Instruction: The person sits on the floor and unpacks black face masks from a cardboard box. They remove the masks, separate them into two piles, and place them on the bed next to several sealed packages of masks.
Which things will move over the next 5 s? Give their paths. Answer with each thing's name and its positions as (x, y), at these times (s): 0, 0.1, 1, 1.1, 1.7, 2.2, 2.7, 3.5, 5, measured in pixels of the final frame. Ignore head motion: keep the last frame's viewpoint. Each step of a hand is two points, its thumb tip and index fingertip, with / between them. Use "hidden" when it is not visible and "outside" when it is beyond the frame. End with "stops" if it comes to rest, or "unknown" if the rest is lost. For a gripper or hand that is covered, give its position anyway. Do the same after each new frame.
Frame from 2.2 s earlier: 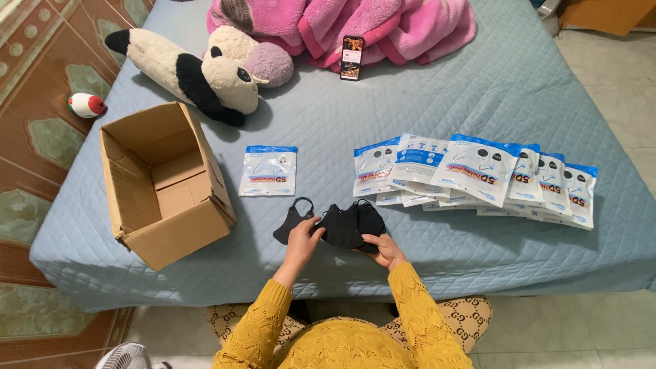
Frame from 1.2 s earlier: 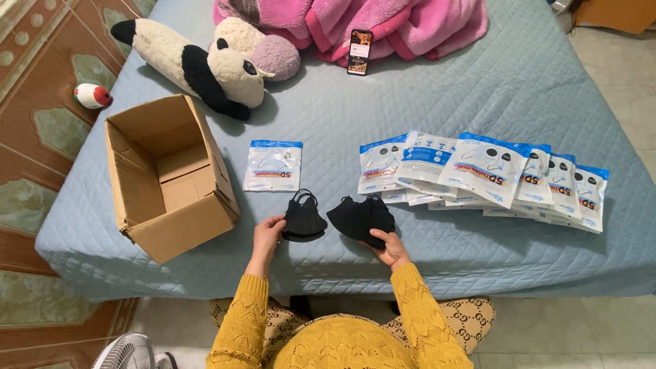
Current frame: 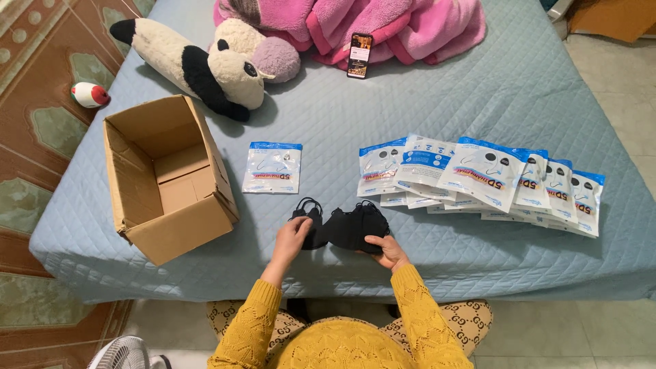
black face mask: (340, 230) (343, 230) (307, 226) (306, 227) (305, 229) (306, 229) (303, 228) (303, 228) hidden
black face mask: hidden hidden hidden hidden hidden hidden hidden (349, 232) (306, 228)
left hand: (310, 222)/(310, 220) (321, 226)/(319, 223) (288, 224)/(289, 219) (285, 229)/(287, 223) (286, 229)/(287, 222) (287, 230)/(289, 224) (299, 225)/(297, 217) (327, 232)/(328, 227) (288, 230)/(281, 221)
right hand: (364, 238)/(362, 226) (363, 239)/(362, 226) (370, 234)/(367, 226) (371, 234)/(368, 225) (377, 220)/(362, 225) (372, 226)/(362, 225) (368, 230)/(360, 224) (366, 229)/(360, 222) (372, 223)/(358, 223)

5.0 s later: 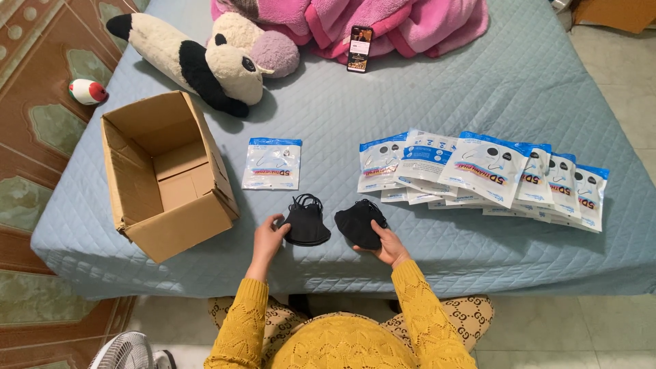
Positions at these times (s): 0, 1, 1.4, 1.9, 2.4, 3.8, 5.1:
black face mask: hidden hidden hidden hidden (352, 226) (304, 224) (296, 221)
left hand: (289, 226)/(282, 217) (339, 230)/(332, 211) (339, 229)/(335, 211) (338, 230)/(338, 221) (335, 229)/(335, 225) (282, 230)/(285, 221) (341, 235)/(338, 215)
right hand: (373, 219)/(359, 219) (364, 230)/(360, 216) (364, 230)/(360, 216) (361, 232)/(358, 216) (365, 223)/(359, 218) (379, 215)/(364, 217) (369, 223)/(358, 222)

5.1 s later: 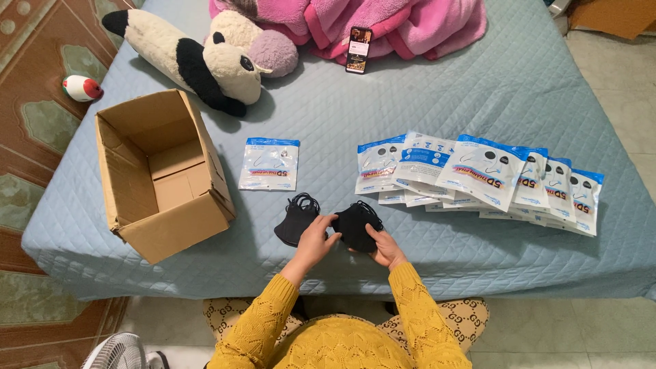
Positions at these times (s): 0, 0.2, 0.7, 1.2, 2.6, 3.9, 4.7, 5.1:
black face mask: hidden hidden (350, 229) (350, 229) (301, 225) (296, 224) (296, 224) hidden
black face mask: hidden hidden hidden hidden hidden hidden (344, 229) (308, 208)
left hand: (339, 237)/(337, 217) (337, 233)/(337, 218) (329, 227)/(332, 223) (330, 229)/(332, 222) (281, 227)/(283, 222) (282, 225)/(275, 218) (323, 231)/(323, 230) (289, 216)/(289, 213)

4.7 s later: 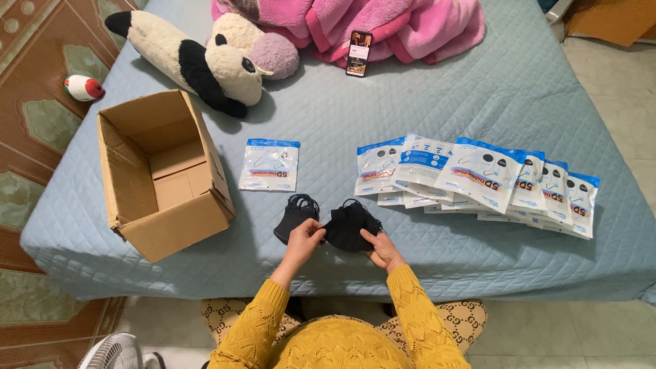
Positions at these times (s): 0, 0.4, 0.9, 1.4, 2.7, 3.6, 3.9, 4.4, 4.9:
black face mask: (344, 229) (310, 207) (300, 222) (297, 222) (297, 222) hidden hidden hidden hidden
black face mask: hidden hidden hidden hidden (342, 227) (299, 225) (292, 222) stops
left hand: (323, 232)/(323, 230) (290, 216)/(289, 213) (278, 228)/(280, 219) (278, 224)/(278, 216) (319, 224)/(318, 223) (278, 231)/(278, 222) (277, 229)/(275, 221) (320, 226)/(319, 214) (335, 228)/(329, 213)
right hand: (361, 232)/(359, 220) (365, 229)/(361, 220) (370, 224)/(362, 221) (367, 225)/(357, 226) (362, 229)/(356, 221) (364, 228)/(357, 222) (367, 224)/(357, 221) (373, 217)/(354, 218) (371, 220)/(354, 221)

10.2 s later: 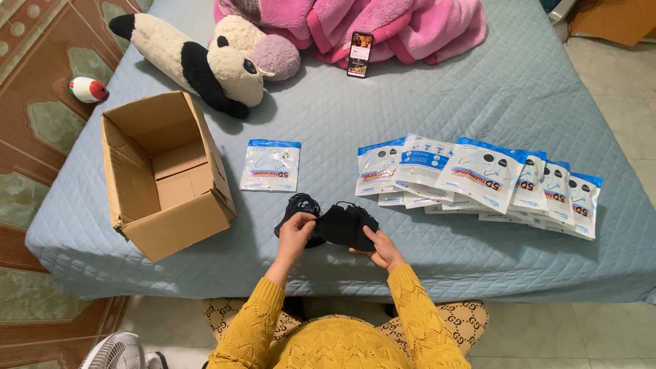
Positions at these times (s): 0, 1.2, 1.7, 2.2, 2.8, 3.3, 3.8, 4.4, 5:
black face mask: (336, 225) (297, 224) (296, 224) (295, 226) (295, 226) (295, 226) (295, 226) hidden hidden
black face mask: hidden hidden hidden hidden hidden (347, 232) (312, 207) (302, 226) (292, 224)
left hand: (312, 224)/(314, 219) (277, 230)/(279, 222) (277, 230)/(279, 223) (276, 228)/(276, 219) (333, 229)/(331, 218) (330, 231)/(331, 223) (289, 213)/(289, 205) (279, 231)/(280, 223) (330, 232)/(328, 215)

